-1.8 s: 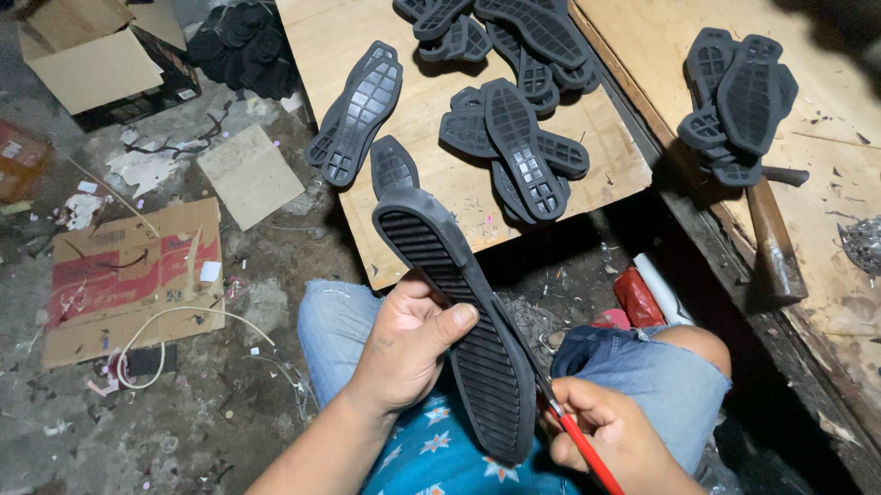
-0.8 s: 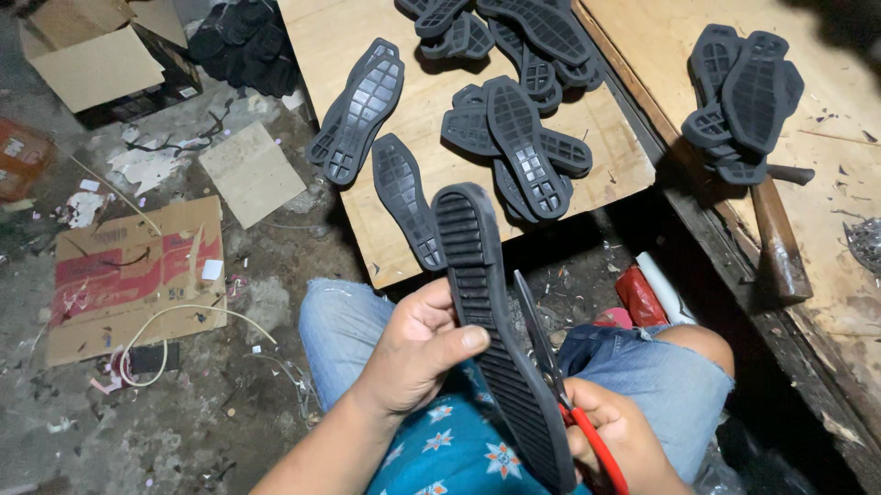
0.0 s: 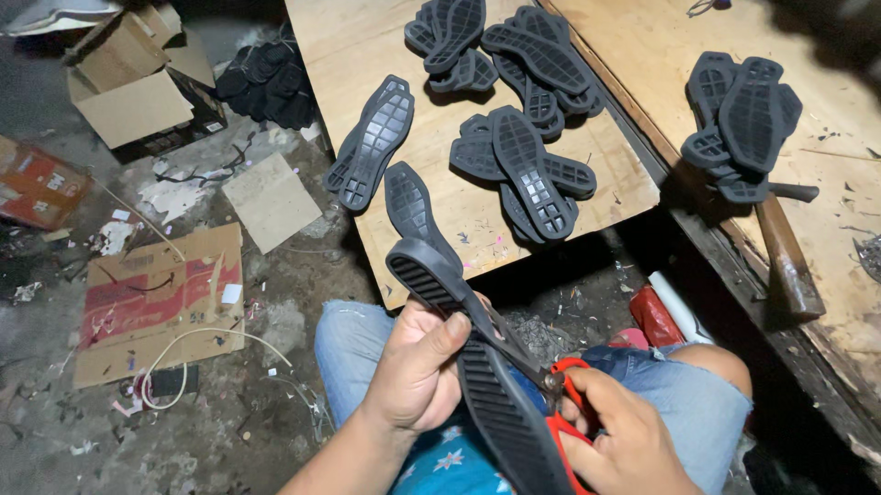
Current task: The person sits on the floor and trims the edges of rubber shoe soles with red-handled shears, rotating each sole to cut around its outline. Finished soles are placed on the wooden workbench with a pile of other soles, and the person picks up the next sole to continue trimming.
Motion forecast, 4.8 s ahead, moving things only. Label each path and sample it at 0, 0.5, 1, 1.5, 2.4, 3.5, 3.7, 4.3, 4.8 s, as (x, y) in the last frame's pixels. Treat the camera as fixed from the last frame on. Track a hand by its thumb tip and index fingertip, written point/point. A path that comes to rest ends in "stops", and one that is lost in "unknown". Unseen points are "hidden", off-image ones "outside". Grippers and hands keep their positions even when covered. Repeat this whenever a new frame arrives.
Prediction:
black rubber shoe sole: (478, 355) (479, 358) (500, 357) (506, 359) (495, 352) (511, 368) (514, 369) (500, 366) (499, 365)
red-handled shears: (549, 385) (553, 394) (535, 353) (604, 471) (574, 448) (562, 417) (563, 419) (556, 407) (557, 418)
left hand: (459, 324)/(471, 305) (452, 324)/(464, 309) (478, 337)/(470, 276) (497, 340)/(494, 300) (490, 344)/(498, 285) (497, 354)/(513, 320) (501, 354)/(518, 321) (482, 348)/(492, 324) (484, 348)/(493, 319)
right hand: (555, 429)/(565, 388) (560, 434)/(568, 392) (551, 447)/(534, 394) (552, 454)/(533, 411) (560, 457)/(550, 430) (562, 455)/(545, 416) (558, 454)/(545, 425) (564, 456)/(558, 404) (560, 448)/(551, 423)

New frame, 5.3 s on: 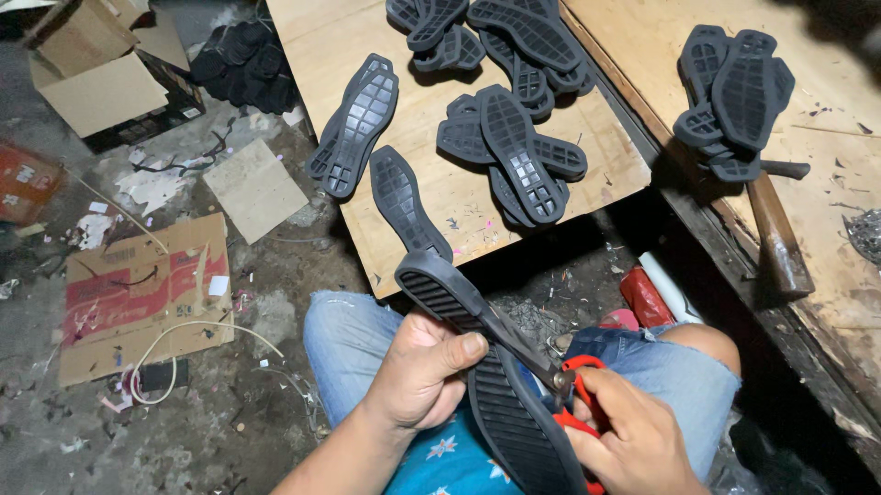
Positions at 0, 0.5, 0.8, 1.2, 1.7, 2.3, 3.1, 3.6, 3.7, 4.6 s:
black rubber shoe sole: (489, 364) (464, 349) (455, 345) (466, 351) (470, 352) (469, 346) (503, 347) (503, 349) (495, 349) (480, 347)
red-handled shears: (557, 381) (565, 376) (568, 358) (544, 350) (545, 353) (542, 361) (539, 374) (540, 383) (535, 384) (533, 390)
left hand: (478, 343)/(489, 313) (439, 302)/(457, 264) (431, 295)/(460, 280) (440, 302)/(465, 288) (445, 306)/(463, 282) (427, 292)/(471, 233) (479, 293)/(485, 259) (472, 288)/(476, 246) (461, 284)/(462, 240) (439, 299)/(451, 239)
right hand: (563, 421)/(575, 384) (553, 429)/(560, 377) (554, 415)/(568, 356) (527, 401)/(567, 349) (530, 403)/(571, 358) (529, 415)/(533, 374) (533, 416)/(523, 376) (545, 430)/(521, 397) (543, 434)/(518, 400) (528, 441)/(517, 403)

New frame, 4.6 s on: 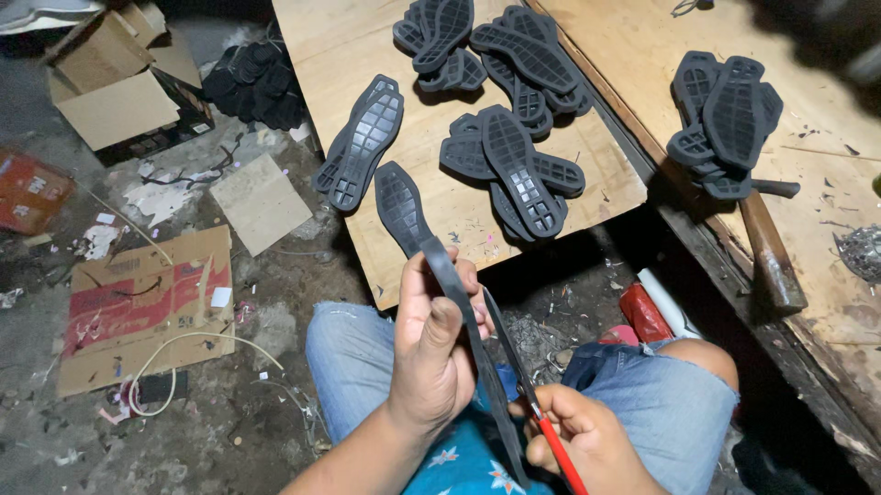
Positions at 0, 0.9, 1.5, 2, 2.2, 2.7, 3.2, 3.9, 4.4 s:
black rubber shoe sole: (480, 355) (502, 331) (496, 331) (499, 332) (510, 333) (490, 354) (506, 348) (507, 342) (482, 360)
red-handled shears: (533, 403) (569, 377) (566, 386) (565, 394) (562, 394) (567, 340) (576, 334) stops
left hand: (441, 306)/(453, 250) (514, 351)/(470, 284) (510, 356)/(471, 277) (508, 356)/(474, 278) (496, 345)/(470, 262) (427, 305)/(471, 243) (435, 314)/(477, 234) (439, 310)/(481, 239) (430, 309)/(492, 255)
right hand: (527, 454)/(517, 416) (545, 429)/(576, 381) (548, 439)/(579, 390) (552, 453)/(570, 392) (552, 452)/(564, 395) (550, 391)/(584, 346) (560, 386)/(591, 342) (556, 388)/(592, 353) (562, 388)/(597, 345)

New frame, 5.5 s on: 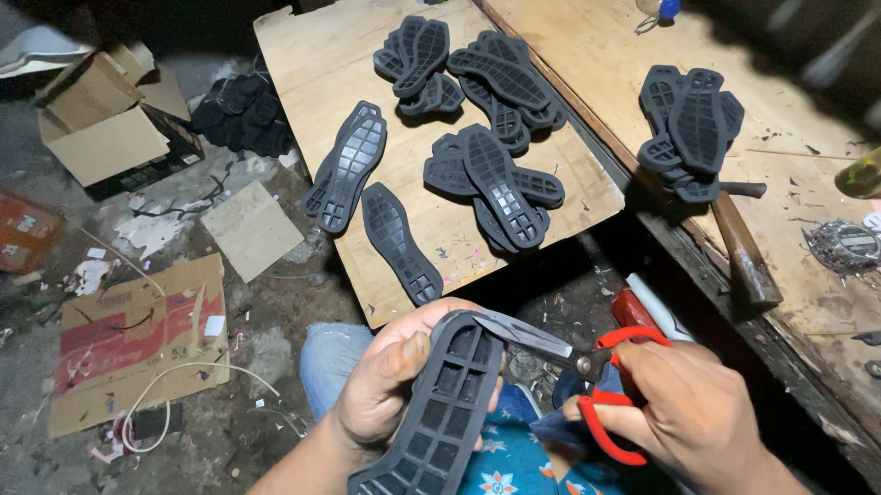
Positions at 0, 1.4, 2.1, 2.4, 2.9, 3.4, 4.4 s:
black rubber shoe sole: (443, 410) (488, 428) (372, 341) (337, 371) (341, 374) (356, 323) (358, 333)
red-handled shears: (585, 364) (597, 318) (579, 340) (566, 354) (563, 356) (580, 357) (568, 370)
left hand: (415, 337)/(486, 320) (508, 365)/(513, 338) (481, 377)/(428, 281) (450, 386)/(372, 306) (449, 389)/(375, 314) (407, 371)/(371, 262) (410, 377)/(382, 286)
right hand: (574, 414)/(609, 359) (565, 378)/(560, 354) (557, 407)/(571, 338) (551, 407)/(591, 355) (549, 411)/(585, 372) (559, 410)/(595, 362) (558, 425)/(582, 377)

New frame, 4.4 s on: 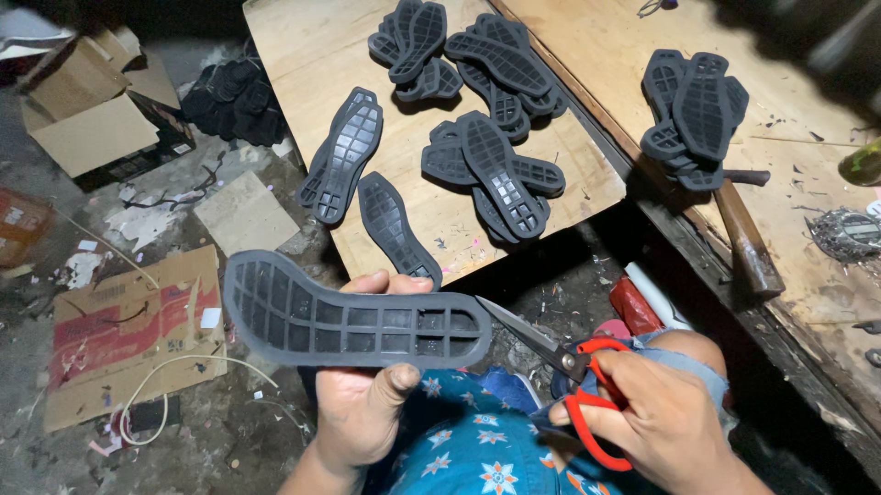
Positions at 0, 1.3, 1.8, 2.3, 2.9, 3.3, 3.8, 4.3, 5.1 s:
black rubber shoe sole: (358, 327) (389, 279) (394, 269) (454, 306) (548, 360) (518, 328) (504, 323) (459, 271) (557, 307)
red-handled shears: (570, 362) (583, 365) (560, 379) (599, 351) (609, 325) (574, 386) (571, 390) (574, 385) (666, 322)
left hand: (412, 372)/(382, 279) (381, 304)/(406, 256) (381, 295)/(421, 254) (425, 296)/(469, 297) (546, 386)/(530, 300) (538, 362)/(498, 276) (523, 353)/(486, 273) (488, 340)/(497, 303) (529, 399)/(512, 336)
right hand: (560, 417)/(584, 369) (576, 417)/(593, 376) (566, 431)/(571, 391) (576, 419)/(584, 353) (565, 380)/(570, 326) (588, 449)/(553, 383) (568, 461)/(560, 397) (574, 443)/(557, 402) (596, 377)/(593, 322)

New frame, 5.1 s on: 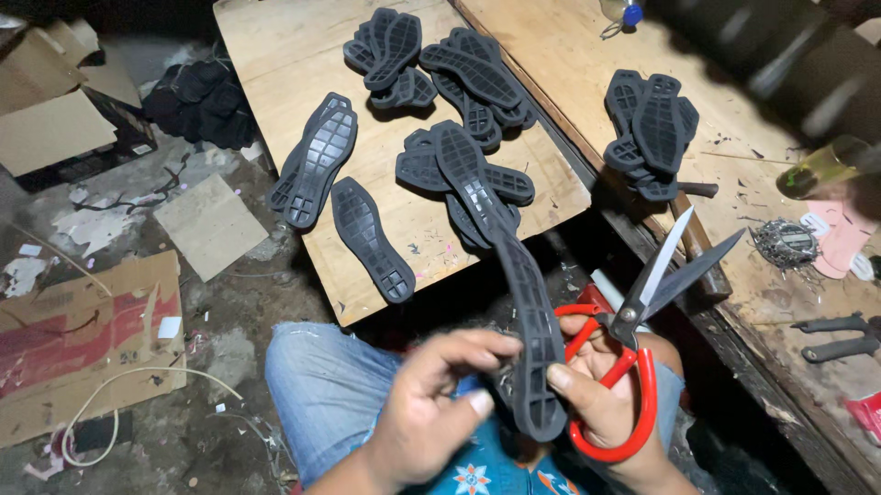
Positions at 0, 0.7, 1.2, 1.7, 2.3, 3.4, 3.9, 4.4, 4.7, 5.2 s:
black rubber shoe sole: (526, 309) (433, 302) (432, 300) (388, 286) (372, 283) (410, 298) (419, 310) (484, 376) (486, 354) (452, 359)
red-handled shears: (626, 322) (577, 323) (588, 353) (509, 407) (513, 405) (511, 406) (513, 410) (556, 327) (587, 334) (566, 359)
left hand: (499, 396)/(482, 335) (424, 294)/(409, 254) (430, 328)/(413, 260) (396, 308)/(394, 266) (387, 297)/(381, 270) (418, 320)/(413, 287) (425, 323)/(423, 287) (455, 353)/(458, 346) (435, 329)/(482, 325) (427, 380)/(454, 310)
right hand: (563, 376)/(560, 323) (549, 375)/(525, 351) (530, 408)/(533, 357) (519, 465)/(499, 425) (520, 473)/(507, 430) (515, 469)/(515, 433) (514, 457)/(517, 435) (525, 399)/(509, 357) (531, 409)/(504, 364) (550, 427)/(564, 358)

